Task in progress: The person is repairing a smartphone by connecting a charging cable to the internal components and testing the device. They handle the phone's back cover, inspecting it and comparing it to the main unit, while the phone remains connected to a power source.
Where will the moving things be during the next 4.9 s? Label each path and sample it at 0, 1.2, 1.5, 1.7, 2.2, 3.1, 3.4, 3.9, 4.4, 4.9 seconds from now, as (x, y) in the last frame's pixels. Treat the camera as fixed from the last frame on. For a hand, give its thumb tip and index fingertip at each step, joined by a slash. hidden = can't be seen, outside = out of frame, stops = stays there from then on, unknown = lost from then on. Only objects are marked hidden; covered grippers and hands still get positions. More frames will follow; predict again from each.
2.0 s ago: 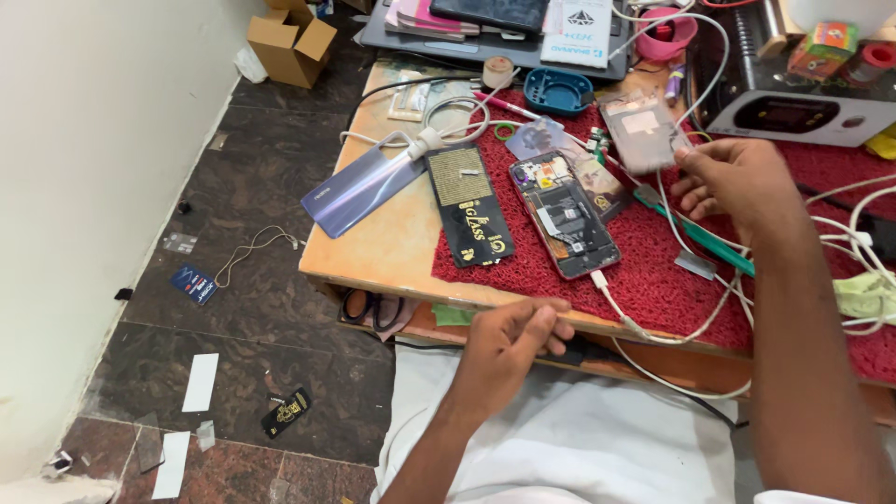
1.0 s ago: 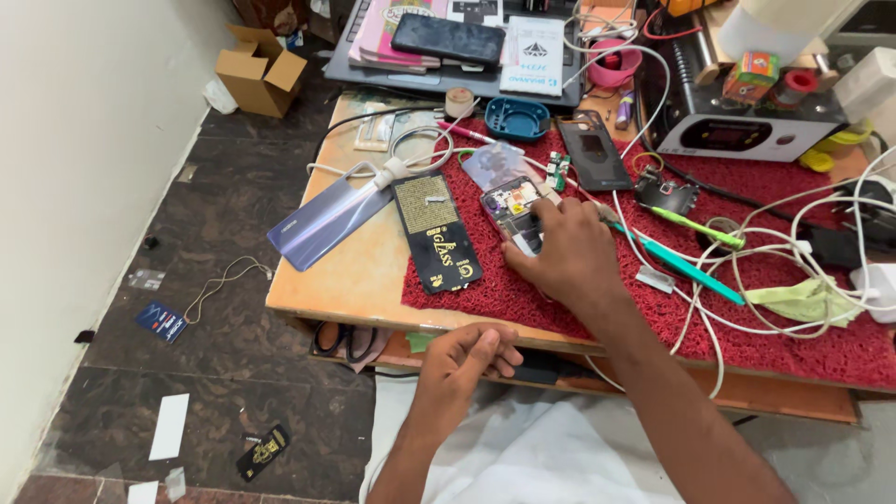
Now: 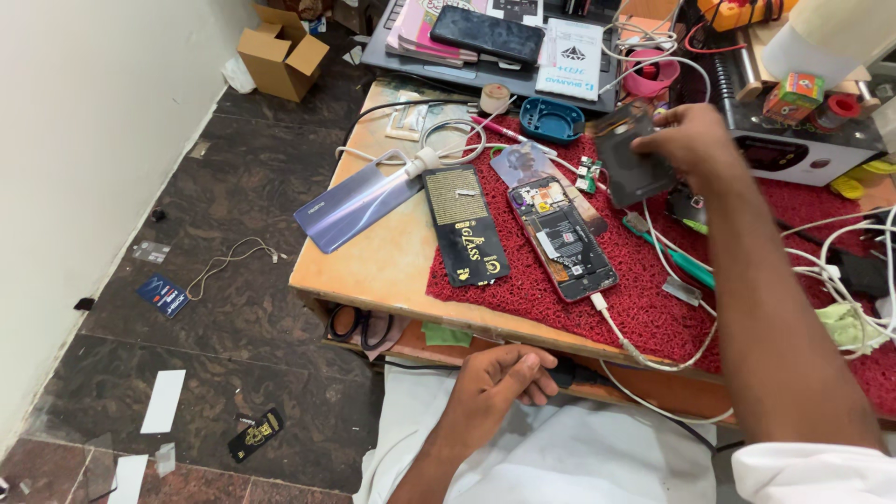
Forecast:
purple-pink phone back cover with black inner side: (631, 158) (553, 360) (555, 361) (555, 360) (597, 369) (558, 372) (565, 376) (569, 381) (583, 392) (643, 367)
left hand: (533, 356)/(553, 361) (476, 292)/(595, 316) (492, 299)/(599, 301) (504, 305)/(599, 310) (561, 366)/(619, 320) (488, 290)/(597, 322) (477, 288)/(579, 299) (483, 290)/(585, 308) (507, 297)/(572, 282) (543, 319)/(553, 295)
right hand: (632, 148)/(654, 125) (676, 400)/(564, 392) (578, 423)/(587, 433) (564, 421)/(563, 419) (567, 441)/(564, 427) (629, 446)/(580, 404) (562, 470)/(585, 413) (551, 479)/(580, 431) (568, 484)/(589, 454) (699, 436)/(696, 415)

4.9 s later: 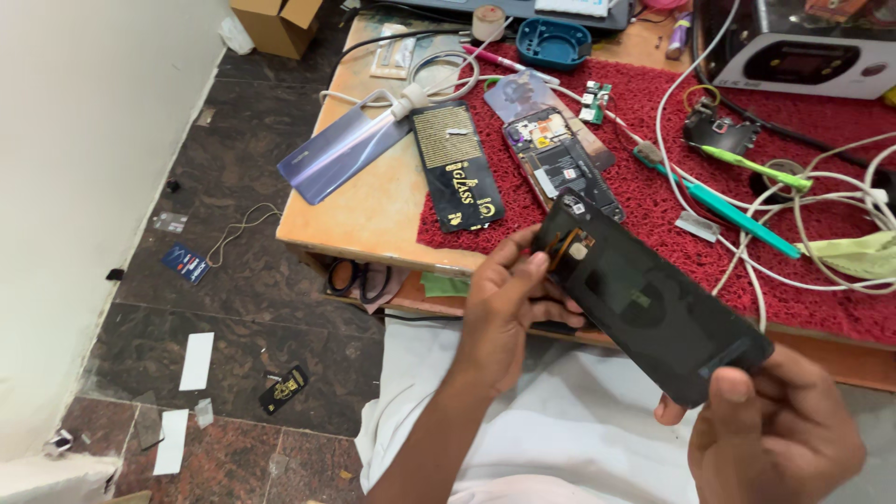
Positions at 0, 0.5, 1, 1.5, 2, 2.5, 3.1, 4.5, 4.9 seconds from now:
purple-pink phone back cover with black inner side: (648, 298) (658, 288) (652, 289) (637, 285) (634, 330) (623, 339) (490, 243) (356, 141) (356, 141)
opened red smartphone with exposed battery: (561, 165) (561, 165) (561, 165) (561, 165) (561, 165) (561, 165) (561, 165) (567, 128) (604, 40)
white charging cable with taped joint: (722, 284) (722, 284) (722, 284) (722, 284) (722, 284) (722, 284) (722, 284) (668, 269) (682, 200)
left hand: (542, 255)/(557, 230) (542, 263)/(563, 224) (539, 265)/(560, 222) (536, 267)/(556, 225) (518, 262)/(523, 213) (516, 280)/(511, 219) (431, 237)/(424, 197) (497, 95)/(486, 84) (584, 29)/outside
right hand: (719, 373)/(717, 352) (779, 341)/(757, 333) (770, 340)/(748, 327) (745, 332)/(716, 315) (742, 356)/(721, 327) (730, 360)/(714, 329) (550, 287)/(542, 262) (573, 153)/(606, 92) (619, 70)/(630, 17)

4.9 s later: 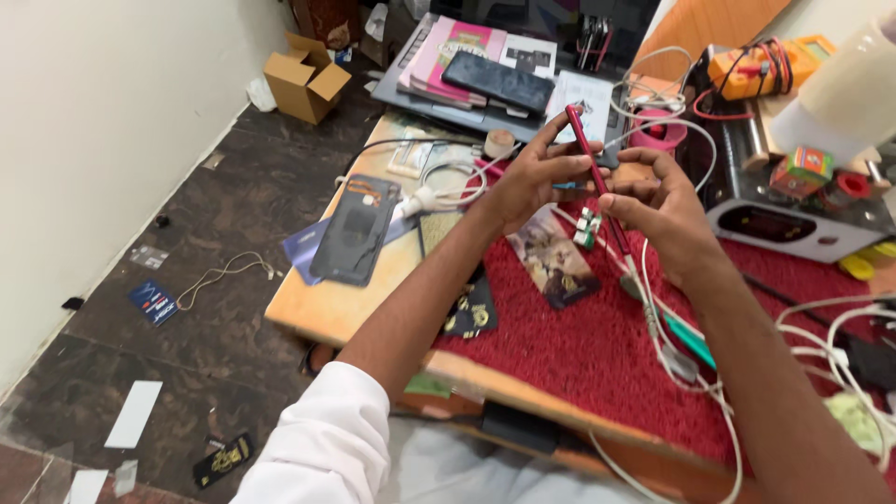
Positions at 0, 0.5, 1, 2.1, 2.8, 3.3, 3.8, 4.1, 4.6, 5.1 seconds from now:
opened red smartphone with exposed battery: (598, 179) (591, 177) (589, 178) (587, 181) (586, 183) (586, 182) (587, 182) (586, 182) (574, 190) (566, 184)
white charging cable with taped joint: (658, 340) (651, 290) (639, 288) (632, 285) (631, 295) (632, 295) (632, 295) (631, 294) (613, 312) (588, 295)
left hand: (581, 163)/(574, 111) (586, 157)/(567, 123) (584, 161)/(564, 127) (588, 163)/(566, 131) (591, 167)/(576, 135) (592, 168)/(573, 134) (592, 168)/(574, 134) (592, 168)/(573, 134) (577, 166)/(576, 129) (577, 158)/(594, 142)
right hand: (608, 204)/(622, 158) (608, 193)/(606, 162) (608, 196)/(605, 171) (608, 197)/(602, 175) (607, 202)/(603, 182) (613, 201)/(607, 180) (612, 199)/(607, 181) (611, 198)/(605, 180) (570, 221)/(594, 174) (599, 230)/(589, 178)

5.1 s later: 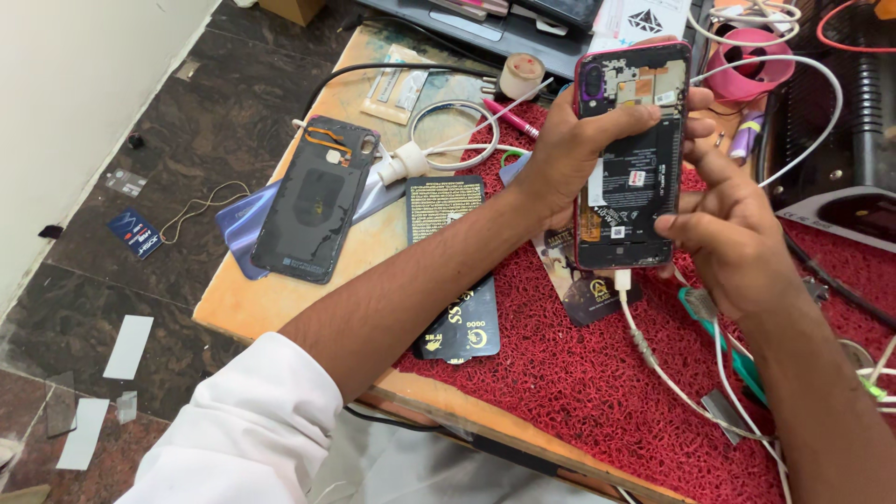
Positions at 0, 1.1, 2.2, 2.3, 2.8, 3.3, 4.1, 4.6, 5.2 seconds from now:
opened red smartphone with exposed battery: (630, 157) (633, 158) (636, 159) (635, 162) (630, 176) (634, 180) (645, 169) (646, 169) (655, 159)
white charging cable with taped joint: (650, 361) (651, 362) (660, 366) (660, 368) (661, 379) (686, 391) (693, 383) stops
left hand: (653, 114)/(684, 85) (666, 112)/(681, 83) (641, 93)/(656, 89) (649, 94)/(657, 90) (664, 99)/(661, 29) (622, 57)/(650, 24) (603, 95)/(653, 24) (613, 103)/(648, 12) (637, 101)/(667, 12)
right hand: (668, 223)/(662, 140) (643, 246)/(621, 194) (628, 247)/(628, 192) (627, 250)/(625, 192) (623, 263)/(618, 199) (640, 264)/(628, 171) (657, 252)/(645, 172) (656, 252)/(645, 170) (659, 246)/(663, 158)

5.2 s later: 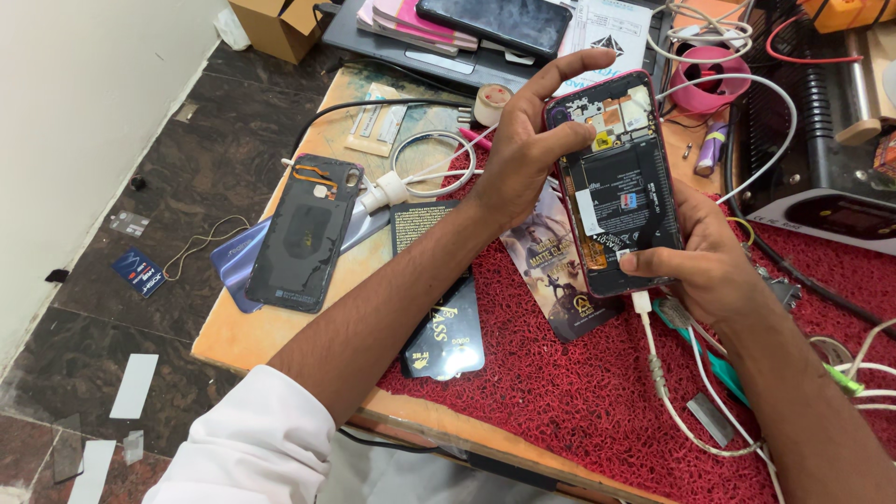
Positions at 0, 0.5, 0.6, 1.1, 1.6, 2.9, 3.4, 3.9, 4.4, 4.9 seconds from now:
purple-pink phone back cover with black inner side: (304, 232) (304, 232) (304, 232) (304, 232) (304, 232) (304, 232) (334, 219) (357, 275) (368, 269) (364, 261)
opened red smartphone with exposed battery: (615, 185) (612, 183) (613, 183) (611, 186) (614, 191) (584, 272) (572, 273) (557, 274) stops
white charging cable with taped joint: (662, 391) (661, 389) (660, 389) (659, 390) (661, 392) (641, 444) (658, 446) (645, 467) stops
lavender-blue phone back cover: (238, 262) (238, 262) (238, 262) (238, 262) (238, 262) (238, 262) (238, 262) (238, 262) (238, 262) (256, 277)
left hand: (591, 136)/(610, 58) (593, 125)/(616, 69) (591, 122)/(616, 70) (578, 116)/(613, 74) (571, 116)/(610, 83) (550, 83)/(559, 91) (369, 254)/(297, 179) (343, 244)/(288, 178) (375, 270)/(302, 200) (375, 273)/(304, 214)
right hand: (626, 265)/(623, 183) (625, 264)/(621, 183) (625, 265)/(620, 182) (621, 266)/(614, 187) (622, 266)/(612, 188) (604, 281)/(587, 270) (588, 283)/(609, 268) (623, 281)/(636, 252) (487, 500)/(495, 465) outside/(483, 490)

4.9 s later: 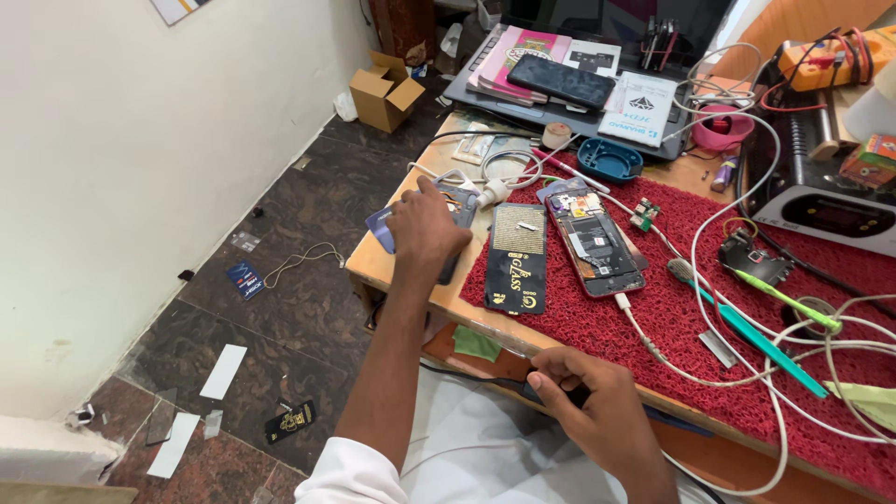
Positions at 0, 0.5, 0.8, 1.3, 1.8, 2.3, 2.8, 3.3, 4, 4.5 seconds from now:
purple-pink phone back cover with black inner side: (455, 227) (443, 226) (437, 233) (452, 249) (629, 400) (661, 419) (679, 420) (678, 419) (691, 437) (697, 399)
lavender-blue phone back cover: (384, 227) (376, 223) (371, 225) (432, 209) stops
left hand: (463, 235)/(420, 190) (465, 242)/(411, 198) (459, 242)/(411, 201) (453, 232)/(449, 192) (614, 380)/(624, 333) (654, 375)/(657, 331) (666, 372)/(672, 333) (668, 375)/(675, 339) (675, 377)/(649, 319) (662, 389)/(685, 351)
right hand: (535, 379)/(538, 369) (533, 380)/(537, 370) (533, 379)/(537, 369) (536, 364)/(533, 348) (676, 370)/(647, 346) (709, 398)/(686, 364) (717, 402)/(704, 372) (716, 405)/(704, 375) (731, 449)/(707, 391) (654, 454)/(712, 384)

